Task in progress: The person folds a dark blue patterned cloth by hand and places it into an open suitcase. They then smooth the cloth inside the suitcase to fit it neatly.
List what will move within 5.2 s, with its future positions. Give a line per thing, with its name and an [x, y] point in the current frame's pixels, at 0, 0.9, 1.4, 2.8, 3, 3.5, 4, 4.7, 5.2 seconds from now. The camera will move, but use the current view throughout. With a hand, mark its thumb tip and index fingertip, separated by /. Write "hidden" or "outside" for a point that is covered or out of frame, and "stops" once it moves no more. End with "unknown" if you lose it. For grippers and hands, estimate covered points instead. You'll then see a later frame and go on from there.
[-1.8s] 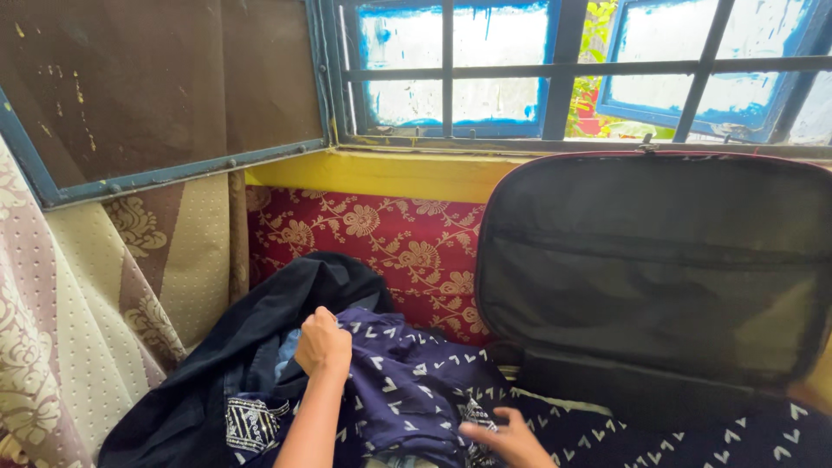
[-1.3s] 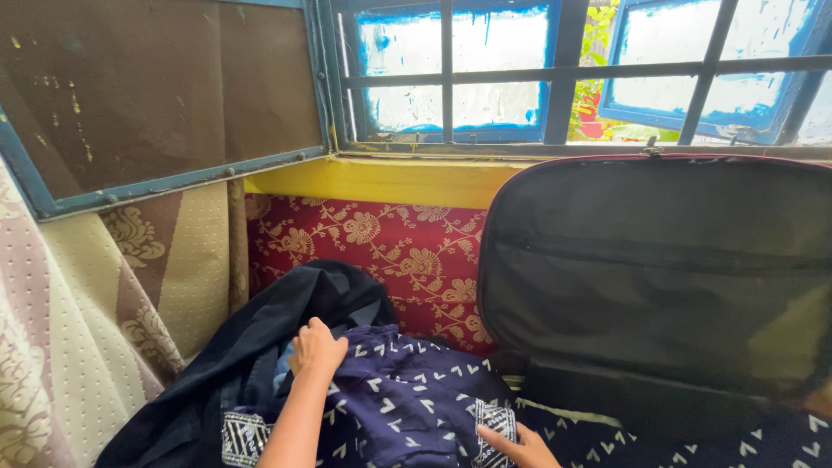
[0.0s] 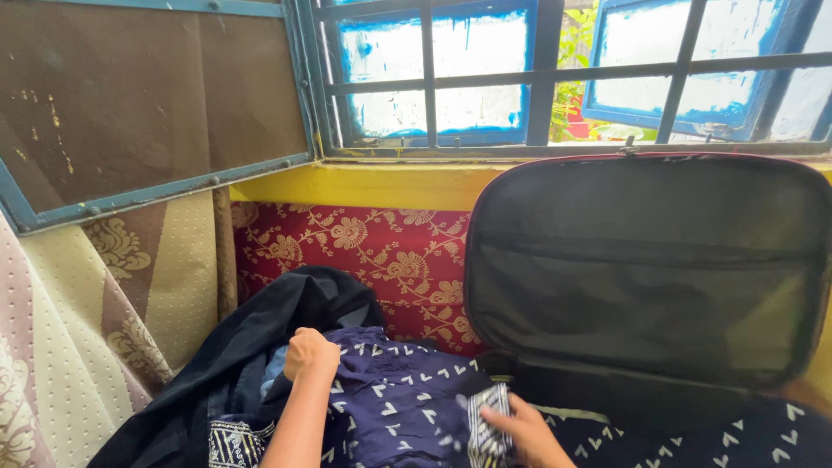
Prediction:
dark blue cloth with white heart pattern: [429, 406] [471, 427] [467, 427] [453, 424] [445, 439] [457, 448] [474, 462] [463, 419] [444, 401]
left hand: [327, 343]/[305, 339] [411, 377]/[414, 374] [407, 392]/[390, 364] [235, 458]/[233, 446] [250, 439]/[244, 452] [298, 392]/[281, 404] [306, 390]/[328, 399] [312, 356]/[324, 358] [336, 370]/[359, 356]
right hand: [485, 410]/[480, 399] [535, 458]/[553, 445] [429, 453]/[445, 417] outside/[327, 459] outside [354, 425]/[322, 417] [309, 390]/[316, 387] [451, 345]/[441, 344] [507, 346]/[488, 350]

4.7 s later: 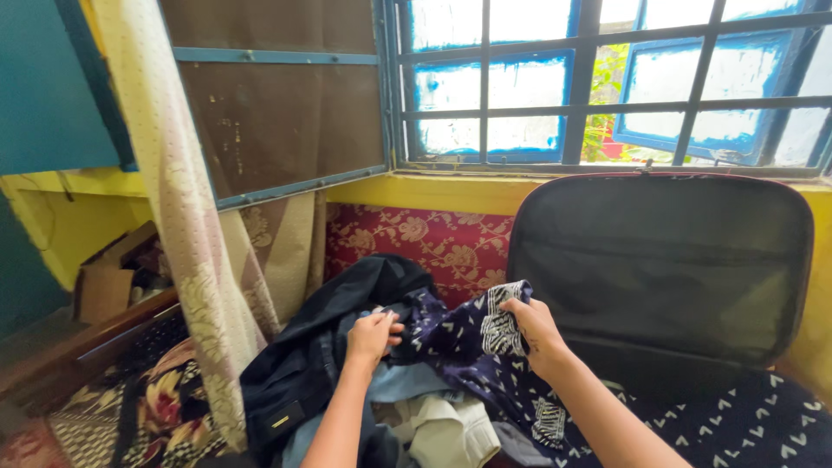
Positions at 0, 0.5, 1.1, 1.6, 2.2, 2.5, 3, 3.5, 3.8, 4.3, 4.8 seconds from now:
dark blue cloth with white heart pattern: [507, 364] [490, 355] [497, 356] [514, 382] [546, 399] [550, 397] [573, 410] [586, 418] [586, 431] [554, 420] [529, 407]
left hand: [392, 315]/[398, 320] [403, 334]/[420, 326] [406, 313]/[407, 308] [431, 307]/[427, 308] [447, 314]/[445, 311] [476, 352]/[465, 336] [481, 355]/[465, 329] [564, 408]/[559, 372] [577, 444]/[590, 411] [599, 442]/[588, 412] [594, 432]/[586, 405]
right hand: [502, 305]/[494, 305] [543, 309]/[528, 313] [539, 335]/[538, 333] [562, 373]/[554, 379] [571, 423]/[586, 421] [492, 413]/[507, 379] outside/[577, 442] [613, 455]/[629, 422] [580, 449]/[593, 413] outside/[742, 455] [616, 424]/[629, 399]

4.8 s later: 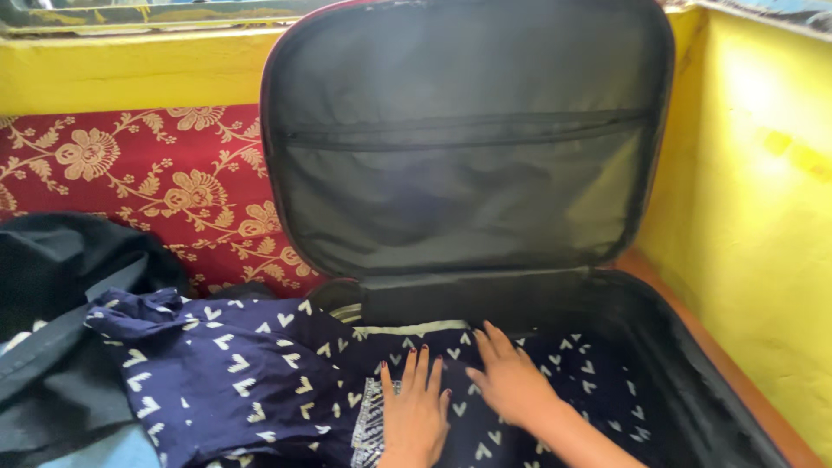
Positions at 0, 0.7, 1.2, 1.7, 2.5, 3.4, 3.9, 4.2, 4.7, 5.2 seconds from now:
dark blue cloth with white heart pattern: [364, 390] [365, 415] [381, 420] [384, 416] [387, 393] [430, 398] [448, 418] [459, 422] [475, 429] [480, 421]
left hand: [448, 392]/[436, 358] [436, 391]/[414, 355] [406, 383]/[390, 352] [384, 357]/[352, 333] [192, 358]/[133, 368] [262, 343]/[255, 323] [290, 375]/[265, 329] [290, 377]/[240, 341] [337, 383]/[324, 375] [349, 364]/[348, 345]
right hand: [472, 374]/[482, 333] [470, 365]/[496, 333] [428, 419]/[432, 373] [414, 386]/[407, 345] [258, 331]/[263, 319] [335, 311]/[291, 300] [352, 338]/[391, 317] [314, 355]/[316, 356] [322, 337]/[301, 357] [383, 379]/[379, 373]

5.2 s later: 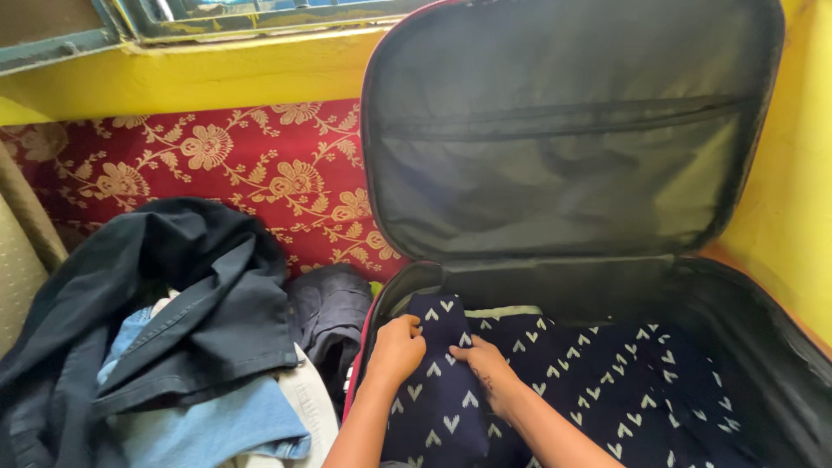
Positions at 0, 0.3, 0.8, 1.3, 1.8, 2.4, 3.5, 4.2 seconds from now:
dark blue cloth with white heart pattern: [546, 394] [561, 387] [559, 394] [558, 396] [559, 396] [562, 395] [570, 411] [573, 400]
left hand: [418, 332]/[416, 316] [441, 341]/[432, 316] [428, 336]/[430, 319] [429, 313]/[436, 306] [418, 312]/[413, 307] [456, 365]/[455, 335] [461, 353]/[426, 312] [458, 353]/[450, 362]
right hand: [451, 348]/[445, 343] [469, 345]/[470, 342] [467, 360]/[486, 318] [428, 401]/[442, 356] [429, 404]/[440, 354] [467, 371]/[472, 336] [473, 376]/[487, 332] [467, 348]/[478, 335]

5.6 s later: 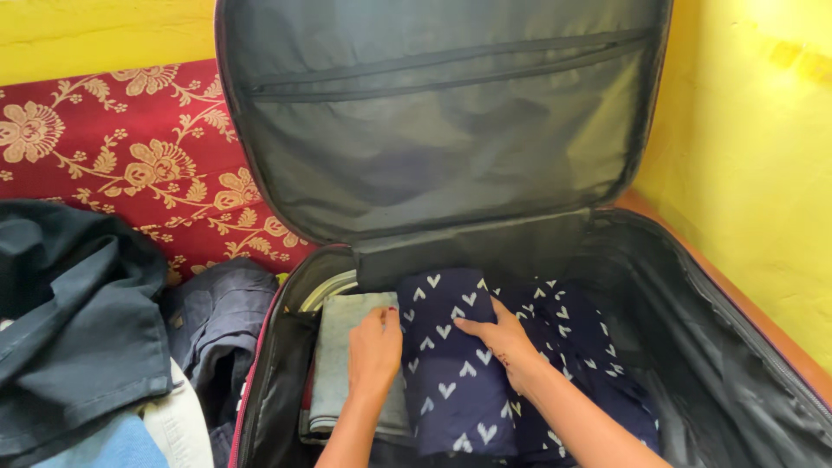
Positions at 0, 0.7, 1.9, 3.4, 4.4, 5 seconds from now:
dark blue cloth with white heart pattern: [501, 367] [505, 357] [505, 370] [459, 351] [479, 360] [490, 365]
left hand: [393, 309]/[392, 316] [450, 326]/[437, 298] [465, 464]/[430, 340] [398, 311]/[408, 310] [459, 320]/[448, 296] [483, 344]/[454, 308]
right hand: [458, 322]/[469, 300] [455, 328]/[446, 299] [492, 456]/[478, 334] [421, 288]/[383, 300] [485, 301]/[466, 318] [537, 362]/[534, 329]

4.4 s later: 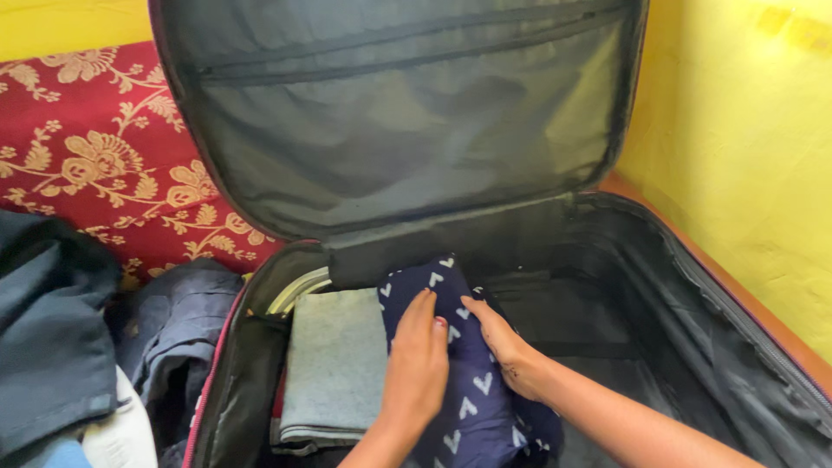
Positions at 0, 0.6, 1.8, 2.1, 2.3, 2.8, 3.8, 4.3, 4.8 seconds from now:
dark blue cloth with white heart pattern: [462, 364] [476, 367] [480, 365] [482, 364] [485, 361] [481, 363] [452, 364] [446, 360] [445, 371]
left hand: [439, 323]/[428, 296] [467, 346]/[435, 308] [481, 346]/[455, 304] [491, 358]/[457, 305] [495, 360]/[460, 307] [491, 359]/[458, 307] [406, 285]/[398, 282] [432, 295]/[397, 283] [404, 298]/[385, 297]
right hand: [468, 300]/[449, 318] [526, 362]/[522, 326] [502, 344]/[484, 305] [542, 357]/[545, 312] [530, 314]/[556, 295] [528, 305]/[525, 304] [460, 392]/[474, 329] [444, 464]/[419, 405] [459, 331]/[482, 301]

